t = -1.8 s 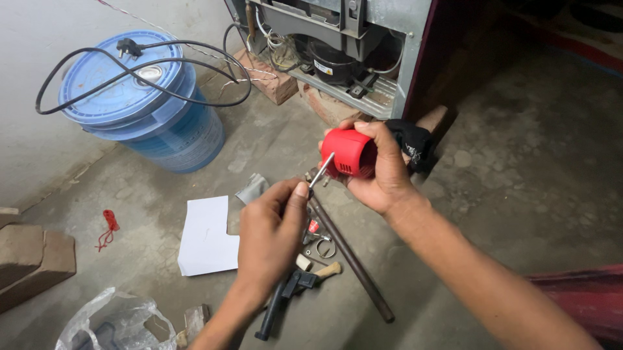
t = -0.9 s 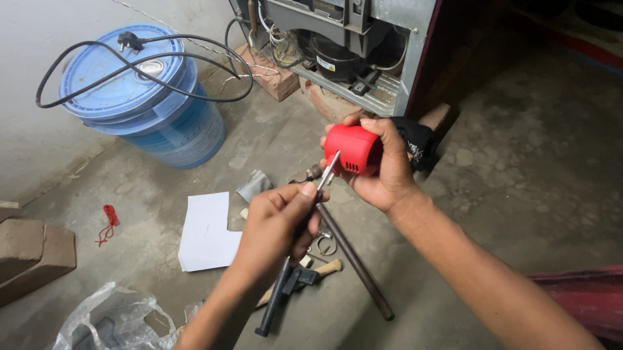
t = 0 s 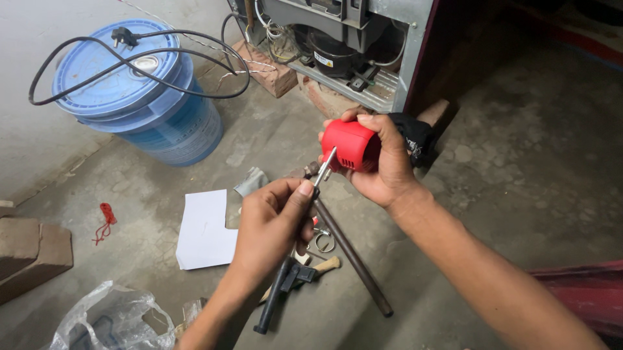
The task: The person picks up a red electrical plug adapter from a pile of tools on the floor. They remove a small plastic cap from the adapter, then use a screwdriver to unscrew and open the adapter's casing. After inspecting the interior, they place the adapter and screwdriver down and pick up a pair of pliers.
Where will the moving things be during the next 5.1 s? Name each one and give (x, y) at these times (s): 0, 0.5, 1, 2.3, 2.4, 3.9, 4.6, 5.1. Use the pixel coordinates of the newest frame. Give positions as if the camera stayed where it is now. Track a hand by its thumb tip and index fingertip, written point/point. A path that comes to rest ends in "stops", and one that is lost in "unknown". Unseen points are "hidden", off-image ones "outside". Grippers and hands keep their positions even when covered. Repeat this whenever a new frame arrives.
red plug adapter: (349, 145) (349, 146) (349, 146) (357, 143) (360, 143) (347, 128) (343, 134) (337, 138)
left hand: (310, 188)/(317, 194) (313, 193)/(302, 180) (315, 192)/(306, 182) (307, 188)/(320, 202) (306, 190)/(322, 201) (310, 198)/(307, 182) (306, 211)/(314, 182) (304, 190)/(318, 188)
right hand: (367, 118)/(349, 120) (365, 120)/(349, 120) (364, 120)/(348, 120) (374, 116)/(354, 119) (378, 114)/(359, 118) (385, 104)/(330, 114) (380, 109)/(338, 115) (371, 107)/(331, 119)

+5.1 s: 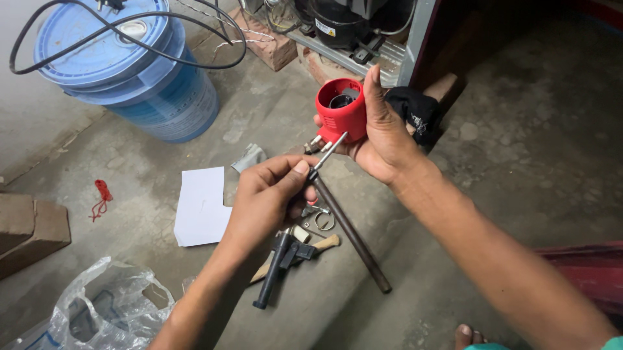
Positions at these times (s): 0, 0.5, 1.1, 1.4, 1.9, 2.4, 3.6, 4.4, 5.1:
left hand: (305, 166)/(320, 165) (323, 172)/(314, 165) (318, 161)/(315, 159) (318, 173)/(309, 162) (320, 162)/(314, 169) (319, 175)/(314, 157) (314, 172)/(307, 155) (314, 170)/(305, 155) (316, 171)/(309, 162)
right hand: (382, 75)/(336, 90) (374, 72)/(333, 94) (374, 76)/(333, 102) (366, 79)/(330, 104) (369, 78)/(335, 98) (373, 80)/(341, 102) (357, 95)/(332, 90) stops

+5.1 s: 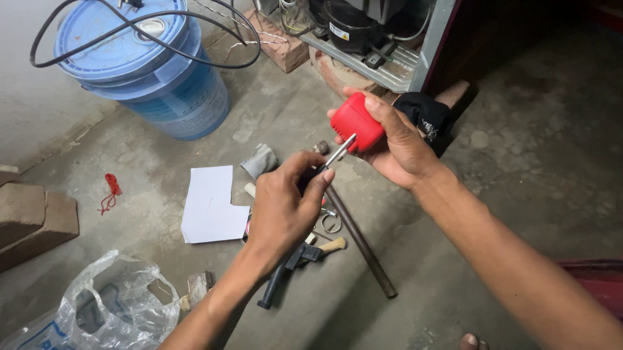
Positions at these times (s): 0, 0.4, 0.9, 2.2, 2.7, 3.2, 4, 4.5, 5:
red plug adapter: (357, 122) (360, 125) (358, 128) (358, 128) (357, 130) (359, 129) (359, 130) (361, 133) (391, 115)
black-handled screwdriver: (321, 169) (331, 180) (325, 174) (322, 172) (327, 180) (320, 170) (322, 171) (328, 180) (324, 183)
left hand: (328, 174)/(320, 164) (322, 167)/(341, 182) (329, 170)/(332, 177) (332, 171)/(321, 166) (317, 171)/(334, 189) (331, 175)/(322, 166) (330, 175)/(319, 167) (319, 170)/(334, 189) (334, 183)/(325, 187)
right hand: (373, 100)/(345, 92) (379, 103)/(344, 93) (372, 105)/(347, 98) (372, 105)/(346, 98) (372, 107)/(346, 101) (377, 103)/(349, 102) (374, 104)/(348, 106) (374, 103)/(349, 105) (410, 90)/(383, 92)

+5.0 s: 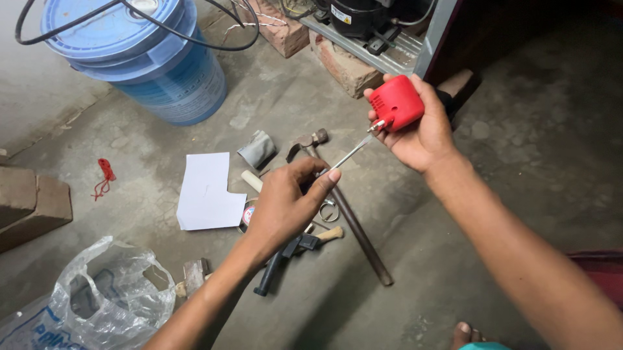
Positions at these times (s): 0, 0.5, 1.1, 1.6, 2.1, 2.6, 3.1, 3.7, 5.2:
red plug adapter: (396, 103) (384, 110) (380, 114) (367, 112) (363, 115) (362, 114) (361, 114) (358, 116) (354, 113)
black-handled screwdriver: (326, 173) (331, 157) (328, 156) (325, 152) (328, 155) (328, 155) (334, 150) (334, 151) (330, 148)
left hand: (336, 173)/(327, 177) (332, 170)/(329, 149) (326, 166)/(322, 148) (324, 160)/(322, 144) (328, 165)/(328, 150) (324, 177)/(339, 155) (327, 172)/(337, 146) (327, 176)/(337, 148) (329, 160)/(329, 151)
right hand: (417, 76)/(388, 78) (402, 83)/(376, 85) (398, 85)/(371, 87) (389, 92)/(358, 95) (386, 92)/(362, 94) (385, 92)/(361, 95) (383, 94)/(362, 93) (375, 97)/(359, 94) (368, 97)/(352, 92)

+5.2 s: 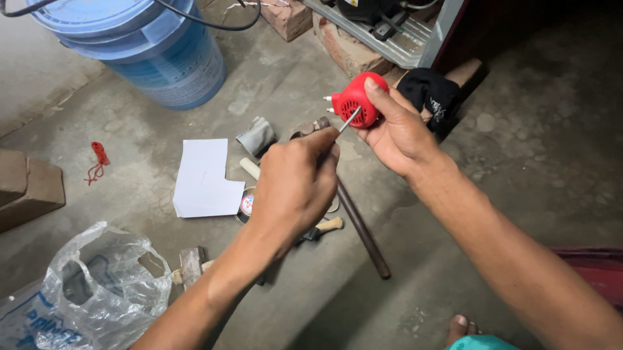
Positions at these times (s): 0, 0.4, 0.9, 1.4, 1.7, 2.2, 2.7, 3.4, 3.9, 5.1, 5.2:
red plug adapter: (360, 100) (358, 103) (364, 97) (361, 96) (359, 96) (360, 94) (359, 94) (363, 89) (361, 89) (370, 82) (369, 83)
black-handled screwdriver: (335, 136) (333, 143) (343, 150) (342, 137) (338, 133) (338, 139) (335, 139) (340, 148) (334, 138) (338, 129) (338, 129)
left hand: (334, 149)/(334, 140) (332, 162)/(338, 142) (332, 178)/(341, 149) (340, 157)/(346, 136) (336, 153)/(343, 132) (331, 164)/(340, 140) (330, 167)/(338, 140) (331, 179)/(344, 146) (324, 169)/(337, 134) stops
right hand: (376, 83)/(358, 79) (368, 89)/(358, 86) (380, 77)/(366, 80) (387, 72)/(367, 75) (385, 74)/(365, 75) (390, 69)/(366, 72) (382, 76)/(360, 75) (394, 66)/(369, 69) (388, 68)/(366, 69) (403, 59)/(366, 63) (402, 59)/(366, 62)

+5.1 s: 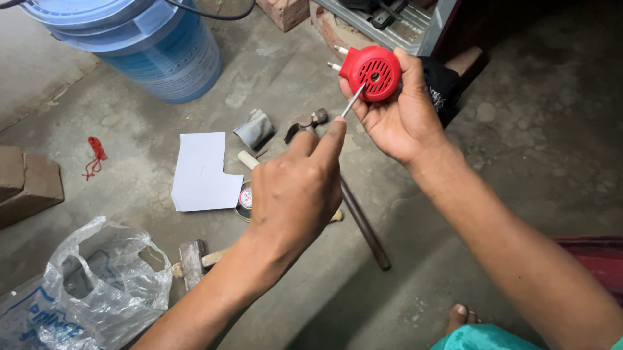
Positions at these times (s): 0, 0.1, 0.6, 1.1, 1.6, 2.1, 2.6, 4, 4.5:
red plug adapter: (372, 73) (371, 73) (372, 74) (373, 78) (372, 80) (367, 81) (368, 80) (376, 82) (371, 86)
left hand: (326, 158)/(341, 122) (324, 160)/(339, 122) (331, 166)/(343, 125) (327, 156)/(338, 120) (336, 143)/(343, 113) (342, 146)/(349, 115) (344, 151)/(351, 121) (341, 154)/(346, 129) (326, 157)/(342, 123)
right hand: (406, 48)/(368, 52) (405, 48)/(367, 51) (406, 49)/(369, 53) (408, 54)/(369, 59) (404, 52)/(372, 57) (404, 54)/(371, 58) (404, 54)/(370, 59) (408, 57)/(375, 58) (398, 63)/(371, 64)

